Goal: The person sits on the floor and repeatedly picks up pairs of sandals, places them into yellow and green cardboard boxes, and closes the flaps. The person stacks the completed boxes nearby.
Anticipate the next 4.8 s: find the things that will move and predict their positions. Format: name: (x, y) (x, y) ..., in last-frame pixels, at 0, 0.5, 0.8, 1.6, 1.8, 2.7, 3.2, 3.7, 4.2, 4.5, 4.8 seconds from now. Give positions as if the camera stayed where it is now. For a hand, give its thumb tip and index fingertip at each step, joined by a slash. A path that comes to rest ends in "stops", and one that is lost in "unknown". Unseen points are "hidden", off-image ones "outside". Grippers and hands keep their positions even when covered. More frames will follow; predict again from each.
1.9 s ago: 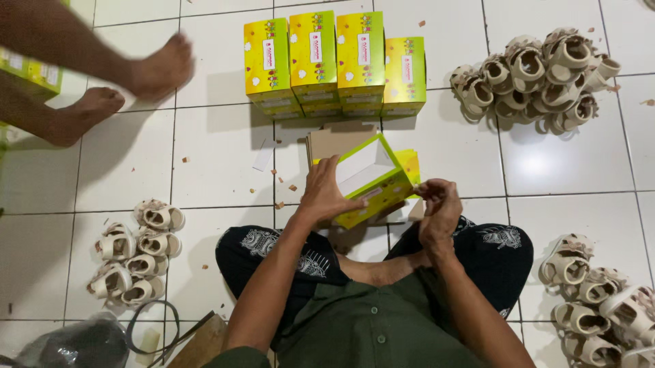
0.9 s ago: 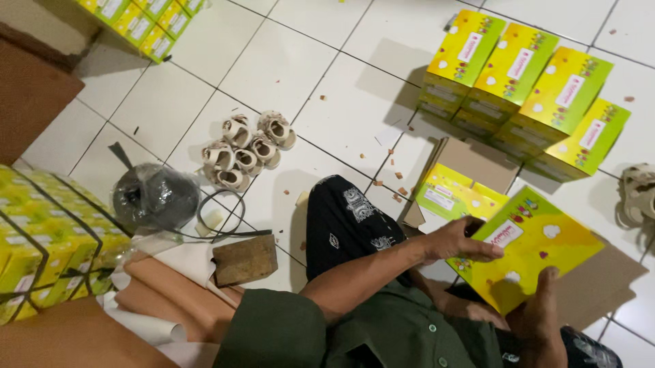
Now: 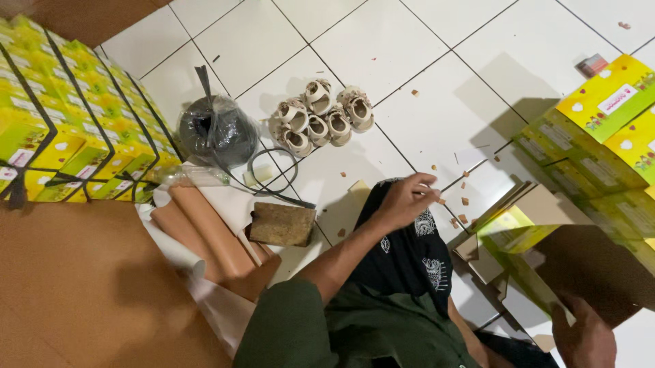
cream toddler sandal: (355, 108) (355, 108) (356, 105) (422, 143) (422, 143) (426, 143) (496, 178) (585, 338) (524, 325) (654, 360) (566, 272)
cream toddler sandal: (318, 97) (318, 97) (318, 97) (318, 97) (317, 95) (399, 133) (468, 158) (541, 285) (499, 289) (501, 304) (502, 295)
left hand: (437, 193)/(434, 180) (378, 150)/(369, 132) (374, 141)/(367, 112) (351, 107)/(335, 83) (334, 106)/(327, 80) (418, 156)/(398, 139) (462, 182)/(460, 166) (525, 252)/(532, 252) (499, 266)/(509, 278) (517, 298)/(523, 264) (520, 302)/(523, 275)
right hand: (556, 310)/(564, 298) (551, 332)/(564, 331) (533, 334)/(542, 331) (523, 335)/(530, 331) (511, 338)/(520, 331) (508, 336)/(517, 328) (523, 289)/(514, 271) (612, 354)/(559, 298) (537, 334)/(518, 315) (617, 362)/(642, 361) (560, 293)/(576, 275)

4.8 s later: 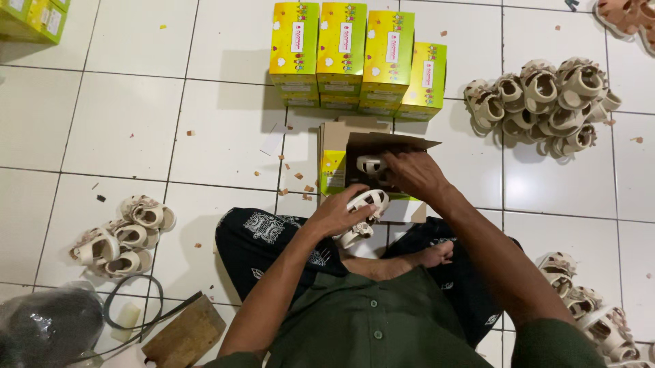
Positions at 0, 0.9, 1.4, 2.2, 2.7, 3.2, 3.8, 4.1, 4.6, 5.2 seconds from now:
yellow and green shoe box: (387, 166) (387, 166) (387, 166) (385, 165) (386, 166) (380, 167) (380, 192) stops
cream toddler sandal: (375, 166) (376, 160) (378, 203) stops
cream toddler sandal: (362, 216) (362, 211) (385, 231) (376, 174) (372, 175) (383, 180) stops
left hand: (372, 210)/(365, 188) (373, 208)/(368, 187) (388, 251)/(390, 205) (360, 186)/(339, 177) (362, 189)/(338, 179) (366, 186)/(338, 180) (367, 173)/(370, 164) (365, 175)/(366, 164) (365, 177)/(366, 166) (358, 182)/(367, 165)
right hand: (391, 178)/(387, 158) (402, 167)/(397, 167) (401, 248)/(394, 225) (389, 184)/(390, 165) (392, 182)/(388, 173) (403, 158)/(411, 148) (431, 184)/(438, 168) (398, 179)/(407, 167) (409, 182)/(407, 169) (406, 182)/(405, 170)

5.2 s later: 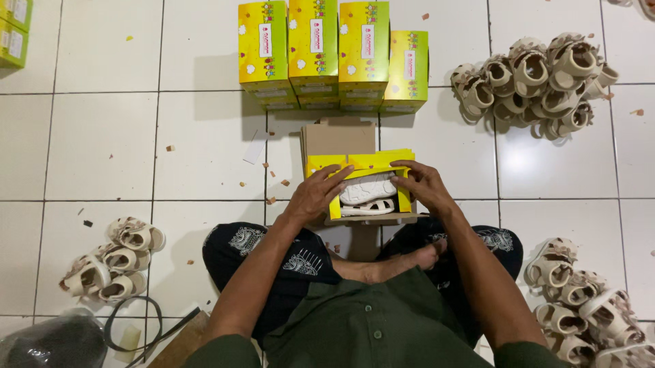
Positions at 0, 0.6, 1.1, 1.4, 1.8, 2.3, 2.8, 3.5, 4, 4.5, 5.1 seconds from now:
yellow and green shoe box: (370, 194) (370, 194) (368, 191) (367, 192) (366, 193) (367, 195) (367, 193) (365, 195) (434, 141) (415, 48) (415, 48)
yellow and green shoe box: (360, 160) (360, 160) (360, 160) (360, 160) (360, 160) (360, 160) (360, 160) (360, 160) (362, 181) stops
left hand: (344, 185)/(352, 166) (341, 173)/(346, 170) (339, 169)/(349, 163) (334, 161)/(342, 155) (359, 184)/(356, 169) (357, 180)/(358, 174) (356, 175)/(357, 172) (345, 166)/(339, 171) (327, 186)/(291, 167) (330, 189)/(303, 167) (327, 183)/(314, 173)
right hand: (394, 181)/(393, 167) (394, 172)/(394, 167) (387, 178)/(391, 167) (385, 176)/(388, 165) (385, 175)/(385, 166) (397, 173)/(387, 174) (386, 172)/(388, 165) (385, 177)/(393, 172) (470, 153)/(457, 147) (434, 71)/(432, 74) (399, 201)/(406, 202)

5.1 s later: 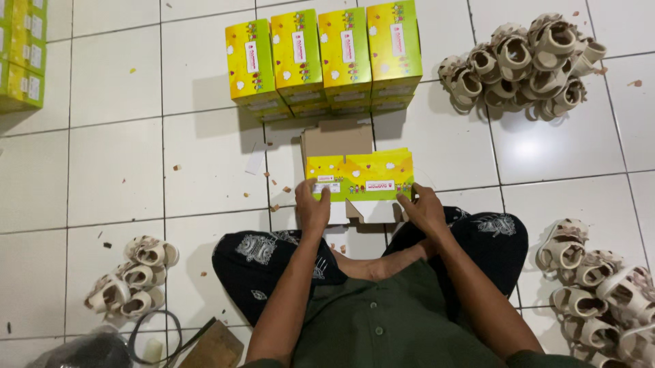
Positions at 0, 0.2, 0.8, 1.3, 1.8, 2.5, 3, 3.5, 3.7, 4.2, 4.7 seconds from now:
yellow and green shoe box: (360, 181) (360, 180) (374, 166) (342, 173) (376, 184) (360, 187) (361, 187) (368, 184) (369, 182) (370, 186) (371, 188)
left hand: (327, 186)/(313, 178) (326, 191)/(309, 185) (334, 215)/(330, 206) (365, 180)/(313, 125) (357, 182)/(334, 154) (322, 185)/(324, 167) (357, 188)/(336, 157) (362, 191)/(331, 154) (362, 189)/(334, 157) (358, 184)/(325, 159) (359, 192)/(330, 165)
right hand: (398, 197)/(407, 197) (396, 199)/(410, 202) (407, 225)/(411, 224) (370, 226)/(366, 204) (409, 169)/(401, 152) (383, 183)/(355, 167) (386, 180)/(355, 163) (378, 190)/(404, 154) (375, 186)/(409, 153) (389, 188)/(406, 166) (384, 190)/(404, 167)

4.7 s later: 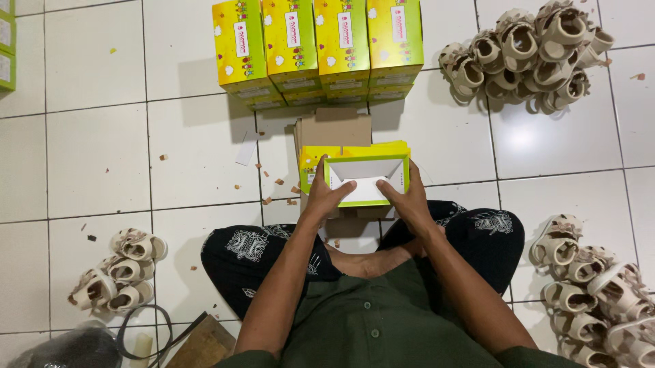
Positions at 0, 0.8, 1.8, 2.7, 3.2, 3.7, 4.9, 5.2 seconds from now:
yellow and green shoe box: (366, 181) (375, 179) (367, 161) (354, 161) (349, 154) stops
cream toddler sandal: (93, 289) (93, 289) (93, 289) (93, 289) (97, 282) (150, 221) (313, 182) (315, 194)
left hand: (353, 185)/(325, 156) (353, 197)/(337, 160) (305, 192)/(301, 178) (233, 206)/(226, 196) (113, 275)/(91, 282) (179, 251)/(169, 231) (130, 278)/(123, 294) (139, 306)/(133, 306)
right hand: (380, 183)/(400, 159) (423, 179)/(386, 184) (371, 198)/(363, 183) (390, 194)/(385, 187) (387, 179)/(388, 175) (291, 216)/(287, 203) (334, 172)/(321, 170) (333, 189)/(323, 180)

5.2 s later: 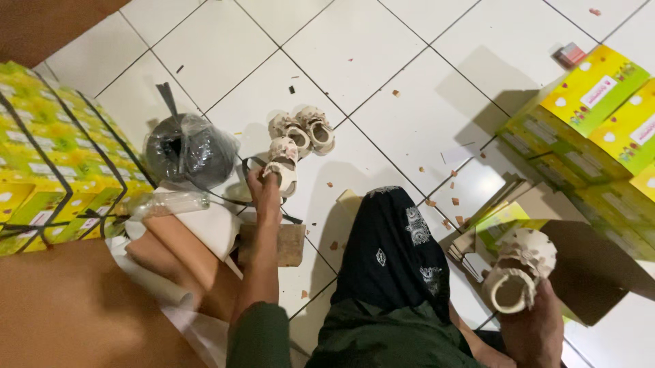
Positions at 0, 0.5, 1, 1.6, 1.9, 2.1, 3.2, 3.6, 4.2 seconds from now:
yellow and green shoe box: (573, 268) (573, 268) (573, 268) (573, 268) (573, 268) (573, 268) (573, 268) (573, 268) (548, 255)
cream toddler sandal: (519, 269) (503, 281) (548, 303) (568, 335) (614, 336) (610, 286) (559, 255) (615, 272) (615, 272)
cream toddler sandal: (280, 167) (283, 207) (488, 277) (498, 280) (491, 280) (486, 288) (487, 281) (501, 322) (558, 263)
looped black strap: (256, 182) (270, 166) stops
left hand: (270, 173)/(264, 167) (272, 221)/(274, 196) (446, 258)/(468, 242) (489, 262)/(500, 259) (500, 264)/(498, 259) (517, 288)/(512, 251) (512, 287)/(514, 267) (497, 348)/(518, 309) (517, 261)/(483, 226)
right hand: (533, 281)/(519, 260) (512, 288)/(493, 272) (549, 304)/(526, 273) (560, 337)/(541, 307) (590, 343)/(588, 324) (590, 294)/(606, 278) (566, 277)/(558, 264) (529, 347)/(526, 312) (576, 301)/(596, 283)

